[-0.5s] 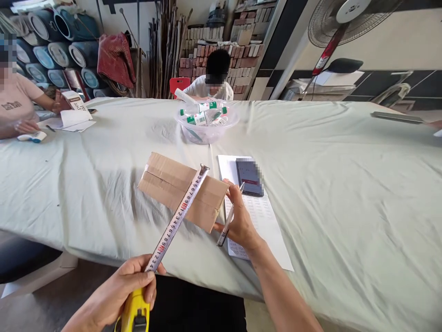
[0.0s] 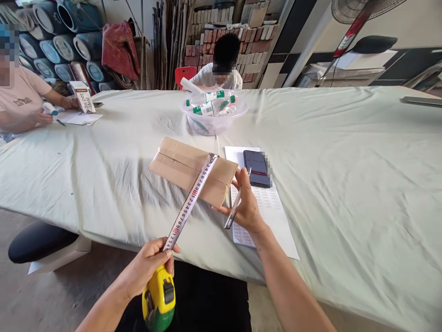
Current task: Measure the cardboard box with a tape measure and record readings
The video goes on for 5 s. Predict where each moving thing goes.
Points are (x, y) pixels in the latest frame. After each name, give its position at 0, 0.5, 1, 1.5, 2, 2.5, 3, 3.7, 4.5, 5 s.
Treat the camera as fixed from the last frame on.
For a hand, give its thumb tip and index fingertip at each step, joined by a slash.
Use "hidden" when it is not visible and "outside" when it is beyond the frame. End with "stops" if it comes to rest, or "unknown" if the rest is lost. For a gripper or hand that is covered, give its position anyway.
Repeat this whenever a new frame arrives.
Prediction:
yellow and green tape measure: (160, 297) (136, 269) (113, 195) (119, 185) (173, 268) (184, 272) (184, 274) (250, 272) (245, 263) (245, 264)
ballpoint pen: (237, 201) (246, 206) (251, 205) (249, 207) (257, 200) (276, 197) (246, 201) (329, 255) stops
cardboard box: (193, 172) (197, 174) (203, 179) (205, 179) (209, 171) (218, 165) (208, 161) (201, 156) stops
left hand: (177, 248)/(178, 251) (160, 239)/(166, 246) (140, 186)/(144, 192) (141, 180)/(147, 185) (189, 228)/(191, 233) (194, 233)/(200, 239) (196, 237)/(198, 242) (267, 234)/(272, 230) (264, 233)/(270, 228) (263, 233)/(269, 229)
right hand: (214, 208)/(244, 169) (226, 205)/(246, 163) (229, 207)/(245, 165) (228, 204)/(242, 166) (237, 194)/(249, 164) (258, 182)/(249, 173) (227, 198)/(257, 161) (296, 226)/(287, 215) (280, 228)/(275, 227) (282, 228)/(278, 228)

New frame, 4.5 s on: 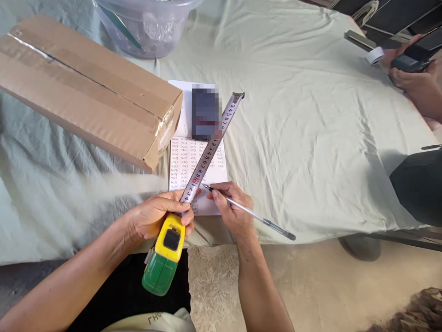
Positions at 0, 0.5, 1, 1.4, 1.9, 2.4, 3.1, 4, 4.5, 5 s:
yellow and green tape measure: (166, 253) (166, 253) (166, 253) (166, 253) (167, 253) (167, 252) (168, 252) (129, 291) (58, 331) outside
ballpoint pen: (249, 212) (252, 213) (249, 213) (249, 213) (250, 214) (254, 215) (252, 215) (258, 225) (172, 170) hidden
left hand: (193, 208)/(202, 196) (192, 208)/(201, 197) (192, 208)/(202, 198) (191, 208)/(203, 197) (192, 209)/(202, 196) (191, 209)/(199, 198) (192, 210)/(199, 199) (158, 239)/(169, 223) (90, 269)/(108, 259) (50, 274)/(76, 259)
right hand: (214, 191)/(210, 189) (216, 191)/(212, 190) (215, 191)/(212, 192) (217, 191)/(213, 191) (219, 190)/(214, 192) (221, 191)/(216, 193) (220, 192)/(216, 194) (250, 191)/(239, 180) (135, 187)/(188, 84) unknown

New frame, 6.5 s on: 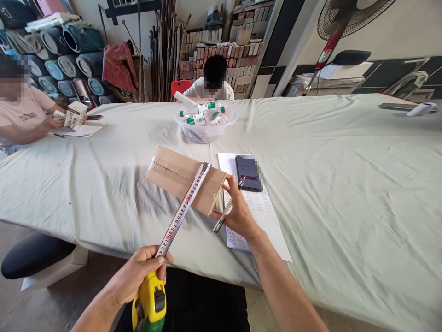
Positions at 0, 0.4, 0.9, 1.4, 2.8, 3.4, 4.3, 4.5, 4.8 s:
yellow and green tape measure: (151, 302) (133, 271) (108, 203) (112, 203) (180, 279) (233, 259) (224, 262) stops
ballpoint pen: (228, 207) (243, 213) (245, 212) (243, 208) (231, 201) (297, 204) (309, 255) (306, 253) (305, 253)
cardboard box: (186, 180) (189, 187) (192, 189) (194, 188) (196, 167) (185, 168) stops
left hand: (167, 257)/(172, 262) (156, 241)/(161, 248) (134, 194)/(139, 199) (140, 192)/(144, 198) (191, 240)/(194, 244) (250, 229)/(256, 227) (245, 236)/(252, 231) stops
right hand: (210, 210)/(232, 177) (225, 209)/(240, 169) (225, 211)/(235, 171) (224, 208)/(236, 170) (212, 202)/(239, 167) (299, 185)/(284, 173) (272, 233)/(265, 230) (270, 234)/(267, 235) (269, 234)/(266, 236)

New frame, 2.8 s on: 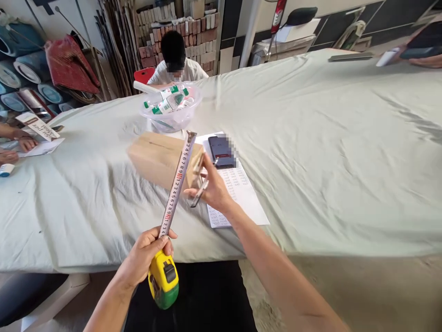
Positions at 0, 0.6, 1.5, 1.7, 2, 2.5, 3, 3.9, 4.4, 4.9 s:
yellow and green tape measure: (164, 279) (214, 241) (207, 246) stops
ballpoint pen: (203, 186) (263, 173) (280, 217) stops
cardboard box: (166, 160) (155, 165) stops
left hand: (170, 235)/(175, 238) (225, 208)/(231, 205) (222, 216)/(229, 209) stops
right hand: (186, 192)/(205, 150) (260, 155)/(248, 145) (248, 205)/(242, 204) (246, 207)/(244, 208) (245, 207)/(243, 209) (244, 206)/(243, 209) (246, 207)/(245, 211) stops

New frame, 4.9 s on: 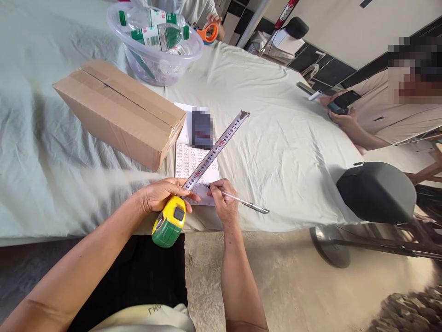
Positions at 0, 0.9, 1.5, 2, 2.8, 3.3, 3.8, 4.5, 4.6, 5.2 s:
yellow and green tape measure: (170, 221) (170, 221) (157, 241) (61, 289) (78, 270) (104, 235) (105, 233) (96, 250) (92, 255) (55, 288)
ballpoint pen: (236, 198) (238, 198) (248, 203) (204, 218) (208, 186) (188, 147) (203, 143) (198, 150) (183, 156) (170, 163)
cardboard box: (122, 113) (122, 113) (122, 113) (122, 113) (122, 113) (122, 113) (122, 113) (122, 113) (125, 116) (118, 127)
left hand: (191, 194)/(197, 188) (192, 194)/(198, 188) (183, 206)/(189, 206) (98, 248)/(116, 238) (105, 239)/(127, 218) (106, 236)/(128, 213) (109, 234)/(130, 213) (114, 236)/(130, 214) (110, 235)/(124, 214) (81, 238)/(92, 234)
right hand: (214, 187)/(211, 190) (216, 187)/(213, 192) (238, 181)/(232, 178) (197, 204)/(188, 194) (194, 174)/(193, 165) (191, 136)/(184, 136) (202, 129)/(198, 126) (176, 150)/(205, 107) (155, 165)/(200, 106) (145, 168)/(184, 122)

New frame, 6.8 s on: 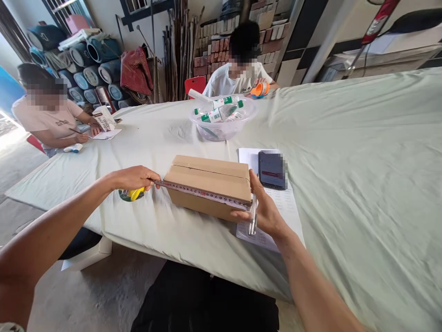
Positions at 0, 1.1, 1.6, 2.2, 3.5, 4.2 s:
yellow and green tape measure: (132, 193) (185, 271) (186, 284) (221, 270) (242, 271) (243, 271)
ballpoint pen: (253, 212) (276, 199) (253, 200) (345, 237) (332, 259) (335, 261)
cardboard box: (209, 186) (222, 175) (218, 161) (203, 165) stops
left hand: (151, 186)/(156, 192) (196, 236)/(201, 240) (196, 246)/(200, 250) (238, 235)/(246, 228) (262, 241)/(271, 230) (262, 241)/(270, 230)
right hand: (230, 211)/(251, 168) (257, 187)/(254, 176) (233, 190)/(265, 161) (327, 205)/(309, 190) (285, 231)/(279, 231) (287, 233)/(280, 233)

